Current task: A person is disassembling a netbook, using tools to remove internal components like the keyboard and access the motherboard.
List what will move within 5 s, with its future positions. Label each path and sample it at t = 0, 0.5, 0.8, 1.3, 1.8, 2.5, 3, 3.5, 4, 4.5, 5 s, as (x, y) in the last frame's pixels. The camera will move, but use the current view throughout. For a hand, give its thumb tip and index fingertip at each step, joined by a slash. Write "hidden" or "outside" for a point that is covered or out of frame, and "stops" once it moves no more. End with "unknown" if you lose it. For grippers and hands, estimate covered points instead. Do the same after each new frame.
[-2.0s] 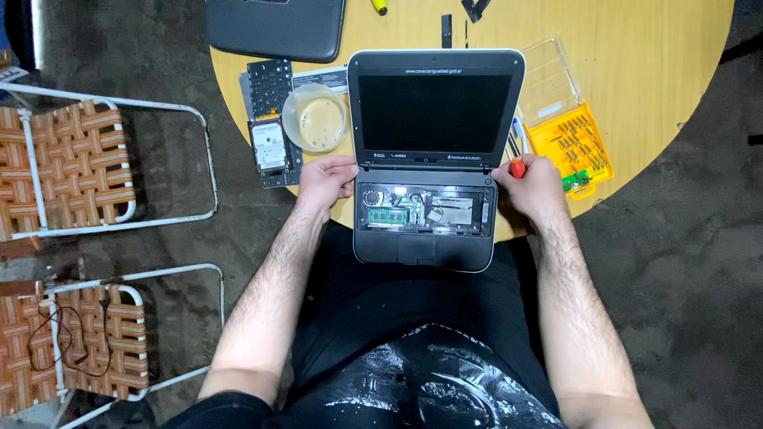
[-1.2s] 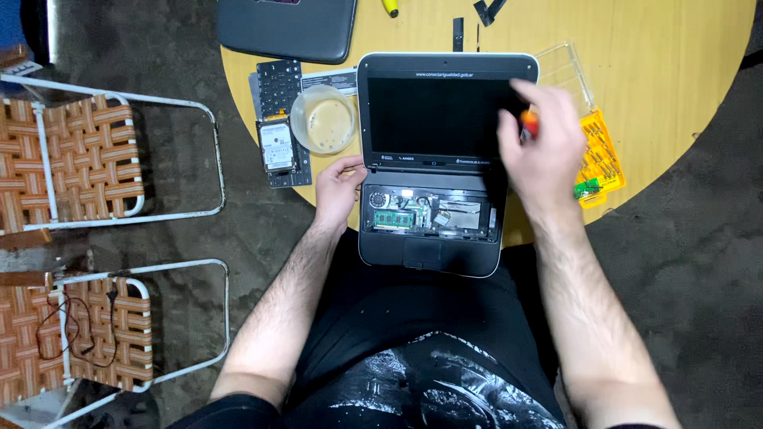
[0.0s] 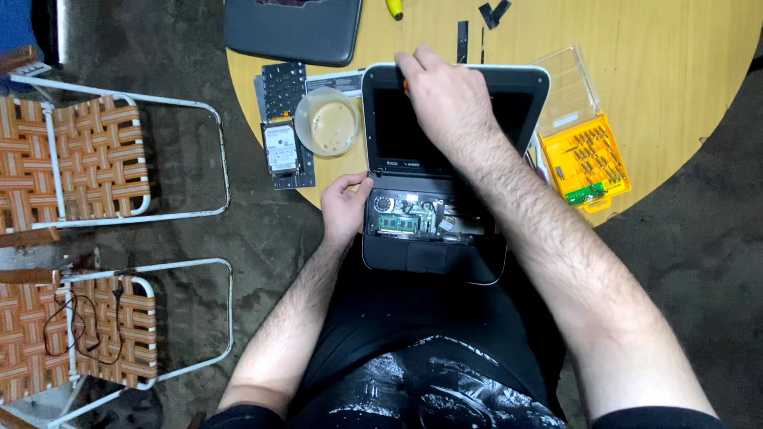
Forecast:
small screwdriver with red and yellow handle: (407, 86) (543, 195) (520, 214) (521, 210) (517, 211) (521, 214) (516, 219) stops
left hand: (370, 181)/(369, 175) (375, 191)/(368, 170) (370, 188)/(366, 184) (367, 176)/(366, 176) (366, 183)/(366, 174) (369, 208)/(365, 196) (361, 213)/(365, 188) (365, 192)/(366, 174) (367, 183)/(373, 178) (367, 188)/(371, 174) (366, 202)/(366, 175)
right hand: (408, 83)/(402, 55) (514, 195)/(525, 189) (504, 216)/(516, 209) (511, 214)/(520, 182) (509, 218)/(515, 186) (508, 220)/(513, 189) (506, 224)/(510, 194) stops

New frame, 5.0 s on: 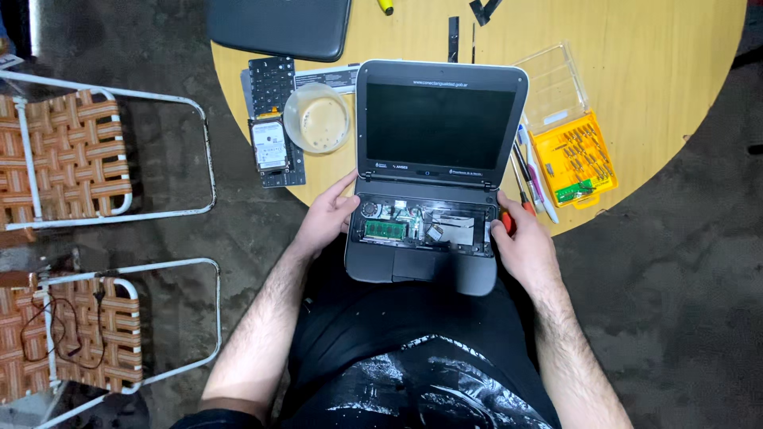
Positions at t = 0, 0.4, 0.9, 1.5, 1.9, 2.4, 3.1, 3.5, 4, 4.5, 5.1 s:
small screwdriver with red and yellow handle: (507, 220) (503, 221) (502, 222) (508, 227) (509, 229) (505, 280) (505, 271) (505, 267) (511, 243) (507, 241) (501, 243)
left hand: (356, 200)/(356, 173) (355, 200)/(352, 201) (356, 201)/(352, 202) (356, 191)/(373, 205) (357, 188)/(372, 203) (363, 272)/(370, 251) (348, 240)/(362, 241) (352, 237)/(363, 241) (356, 177)/(357, 174) (359, 176)/(360, 178) (366, 172)/(372, 171)
right hand: (494, 221)/(498, 195) (495, 222)/(498, 195) (496, 225)/(499, 197) (495, 221)/(499, 193) (496, 221)/(500, 193) (474, 292)/(475, 261) (483, 268)/(476, 263) (483, 266)/(477, 254) (481, 248)/(497, 223) (476, 246)/(493, 217) (474, 249)/(493, 216)

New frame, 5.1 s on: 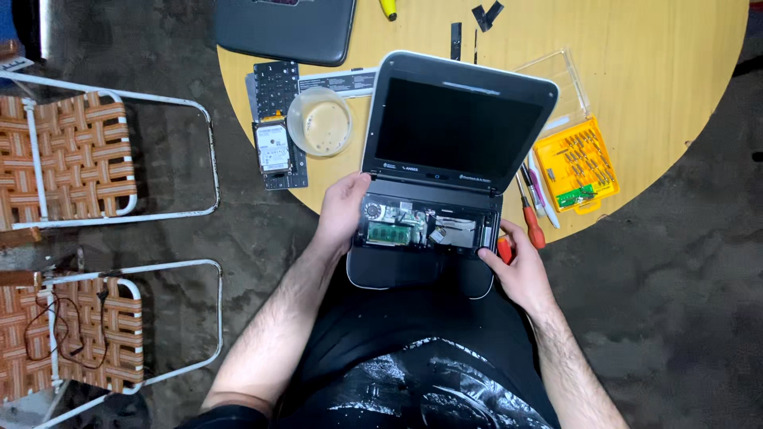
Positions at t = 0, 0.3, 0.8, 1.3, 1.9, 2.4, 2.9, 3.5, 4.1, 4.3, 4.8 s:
open grey and white netbook: (436, 179) (439, 176) (454, 171) (451, 191) (445, 190) (443, 191) (406, 184) (422, 182) (428, 176) stops
small screwdriver with red and yellow handle: (504, 248) (501, 244) (450, 220) (484, 236) (474, 234) (473, 239) (458, 231) (505, 218) (504, 223) (507, 224) (504, 257)
left hand: (370, 176)/(376, 175) (372, 176)/(376, 167) (414, 189)/(406, 155) (436, 224)/(423, 176) (433, 219)/(427, 193) (432, 219)/(426, 195) (414, 214)/(372, 168) (354, 203)/(359, 168) (362, 189)/(358, 171) (361, 173)/(357, 176) (357, 200)/(353, 210)
right hand: (477, 253)/(496, 221) (475, 250)/(491, 219) (425, 219)/(425, 185) (442, 242)/(456, 205) (435, 242)/(443, 209) (435, 240)/(442, 207) (430, 239)/(416, 214) (485, 219)/(490, 202) (487, 226)/(498, 206) (487, 227)/(499, 210) (481, 267)/(494, 244)

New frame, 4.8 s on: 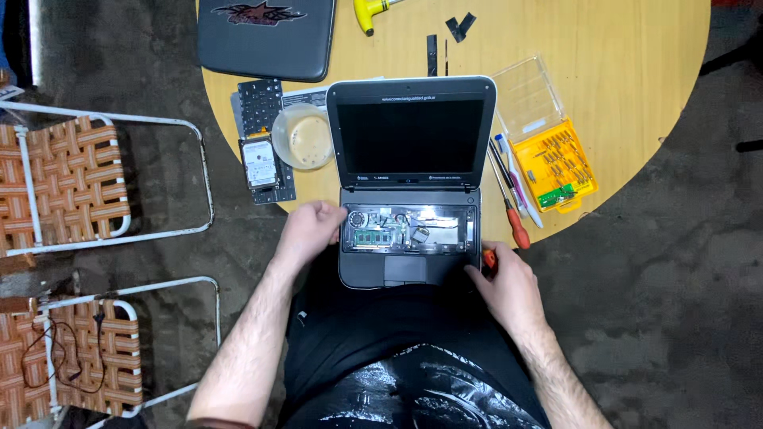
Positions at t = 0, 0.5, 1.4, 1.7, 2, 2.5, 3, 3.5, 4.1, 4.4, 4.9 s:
small screwdriver with red and yellow handle: (489, 259) (479, 271) (492, 280) (496, 283) (502, 274) (506, 258) (504, 248) (505, 238) (492, 248) (486, 250) (495, 251)
left hand: (342, 211)/(339, 220) (340, 236)/(346, 230) (342, 234)/(349, 247) (344, 240)/(346, 254) (346, 241)/(348, 255) (346, 240)/(356, 244) (350, 235)/(362, 241) (355, 231)/(366, 235) (351, 227)/(354, 250) (347, 223)/(338, 250) (340, 221)/(336, 248)
right hand: (467, 270)/(479, 247) (460, 290)/(478, 254) (469, 292)/(478, 255) (471, 297)/(481, 266) (478, 282)/(489, 260) (484, 260)/(487, 255) (480, 242)/(490, 260) (479, 232)/(491, 246) (468, 241)/(477, 266) (461, 240)/(478, 265) (466, 247)/(483, 257)

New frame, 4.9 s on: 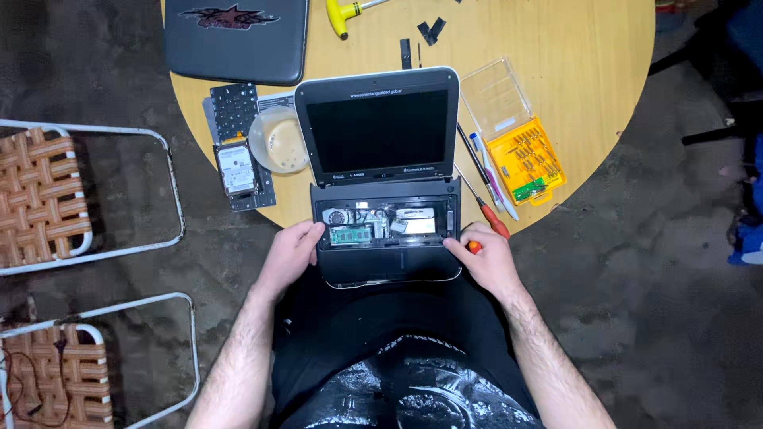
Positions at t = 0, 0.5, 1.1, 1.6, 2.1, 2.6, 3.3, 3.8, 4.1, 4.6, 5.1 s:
left hand: (322, 225)/(319, 252) (319, 227)/(325, 248) (321, 240)/(318, 241) (323, 232)/(323, 251) (323, 232)/(324, 247) (319, 235)/(318, 206) (316, 230)/(316, 208) (319, 220)/(319, 192) stops
right hand: (447, 245)/(463, 254) (458, 236)/(460, 248) (459, 239)/(463, 258) (453, 238)/(464, 264) (455, 243)/(461, 266) (450, 252)/(466, 252) (449, 248)/(454, 212) (446, 247)/(450, 204) stops

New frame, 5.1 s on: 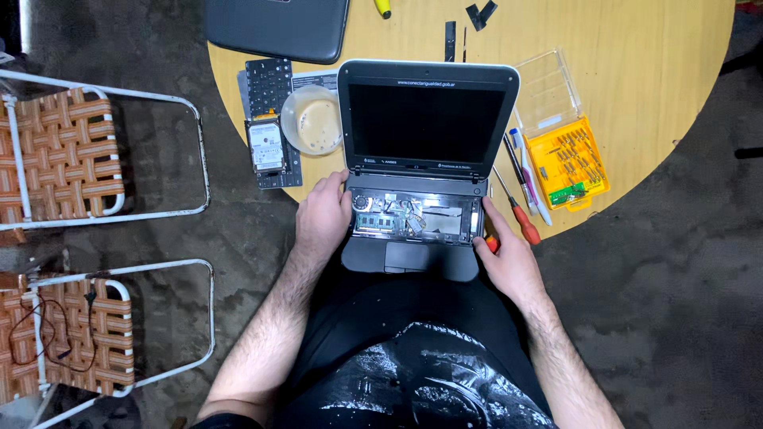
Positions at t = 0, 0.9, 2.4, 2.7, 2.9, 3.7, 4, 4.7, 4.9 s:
small screwdriver with red and yellow handle: (491, 243) (489, 244) (490, 239) (492, 239) (491, 238) (505, 188) (507, 174) (500, 263) (499, 262)
left hand: (346, 194)/(347, 175) (344, 198)/(347, 178) (346, 171)/(350, 170) (350, 170)/(355, 160) (347, 170)/(349, 164) (349, 168)/(358, 156) (350, 168)/(359, 155) (341, 245)/(344, 226) (346, 257)/(348, 243)
right hand: (475, 241)/(484, 196) (476, 243)/(484, 198) (478, 241)/(482, 195) (479, 238)/(482, 201) (480, 235)/(482, 197) (490, 179)/(488, 167) (485, 185)/(483, 176) (474, 267)/(482, 240) (476, 268)/(481, 247)

